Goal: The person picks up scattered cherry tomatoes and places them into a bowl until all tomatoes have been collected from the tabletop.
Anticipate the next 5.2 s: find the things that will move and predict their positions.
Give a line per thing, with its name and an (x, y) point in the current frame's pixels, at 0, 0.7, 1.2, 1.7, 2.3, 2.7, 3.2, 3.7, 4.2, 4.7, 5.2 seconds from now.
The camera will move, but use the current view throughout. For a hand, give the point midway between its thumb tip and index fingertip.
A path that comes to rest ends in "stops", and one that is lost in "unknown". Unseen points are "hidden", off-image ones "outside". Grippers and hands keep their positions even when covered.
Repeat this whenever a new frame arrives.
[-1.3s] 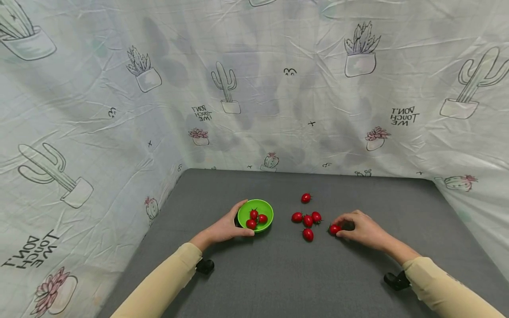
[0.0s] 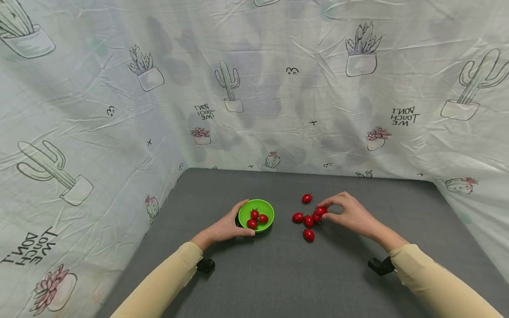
red cherry tomato: (321, 211) (290, 203) (278, 200) (269, 201) (265, 201) (264, 203) (262, 210) stops
right hand: (319, 213) (288, 205) (275, 202) (267, 202) (263, 203) (261, 206) (260, 206) (263, 203) (276, 198) (293, 193) (306, 197)

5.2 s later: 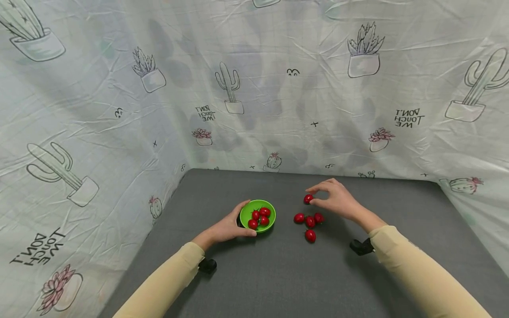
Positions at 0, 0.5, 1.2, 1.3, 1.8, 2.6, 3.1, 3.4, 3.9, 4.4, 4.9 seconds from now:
red cherry tomato: (319, 218) (319, 218) (319, 218) (319, 218) (319, 218) (319, 220) (319, 220) (319, 219) (319, 212) (306, 205) (287, 204)
right hand: (307, 198) (315, 207) (317, 218) (316, 219) (316, 221) (317, 222) (317, 222) (317, 221) (317, 214) (303, 208) (284, 206)

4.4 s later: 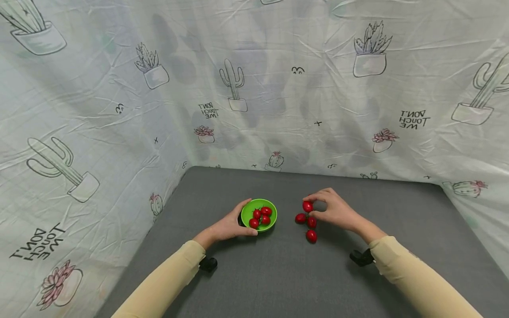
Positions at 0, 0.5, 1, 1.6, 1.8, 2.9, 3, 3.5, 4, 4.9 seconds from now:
red cherry tomato: (308, 206) (289, 204) (274, 203) (262, 205) (259, 206) (248, 215) stops
right hand: (305, 208) (286, 206) (271, 205) (259, 209) (255, 210) (256, 208) (257, 208) (263, 206) (278, 205) (305, 209)

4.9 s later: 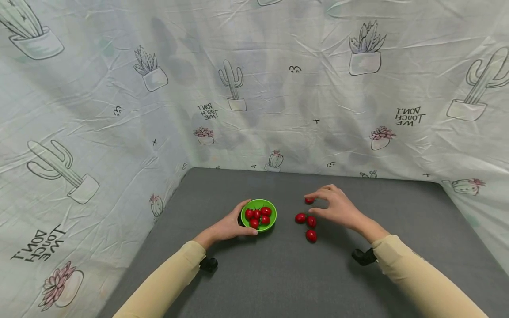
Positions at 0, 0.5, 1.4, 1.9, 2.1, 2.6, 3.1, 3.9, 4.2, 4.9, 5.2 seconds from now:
red cherry tomato: (312, 236) (312, 236) (311, 234) (311, 235) (311, 235) (311, 236) (307, 234) (289, 221) (283, 217) (271, 214) (268, 216)
right hand: (306, 207) (312, 221) (311, 236) (309, 239) (309, 240) (309, 239) (305, 238) (286, 223) (280, 220) (269, 217) (266, 217)

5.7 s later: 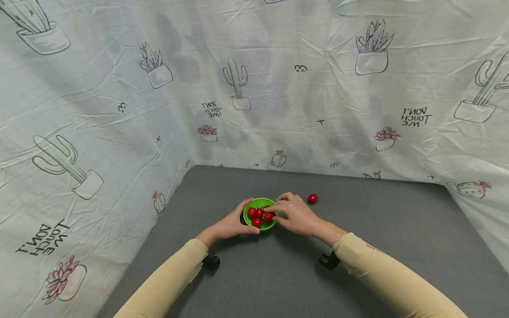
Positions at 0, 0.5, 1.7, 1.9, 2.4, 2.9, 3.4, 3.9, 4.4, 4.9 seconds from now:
right hand: (267, 217) (267, 218) (292, 208) (298, 208) (307, 212) (310, 219) stops

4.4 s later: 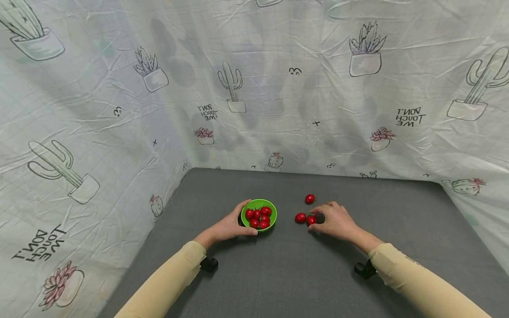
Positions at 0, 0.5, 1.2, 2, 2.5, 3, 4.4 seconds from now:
red cherry tomato: (312, 221) (312, 220) (314, 220) (316, 212) (310, 205) (297, 201) (274, 206)
right hand: (309, 222) (309, 222) (311, 222) (315, 214) (309, 206) (295, 203) (272, 208)

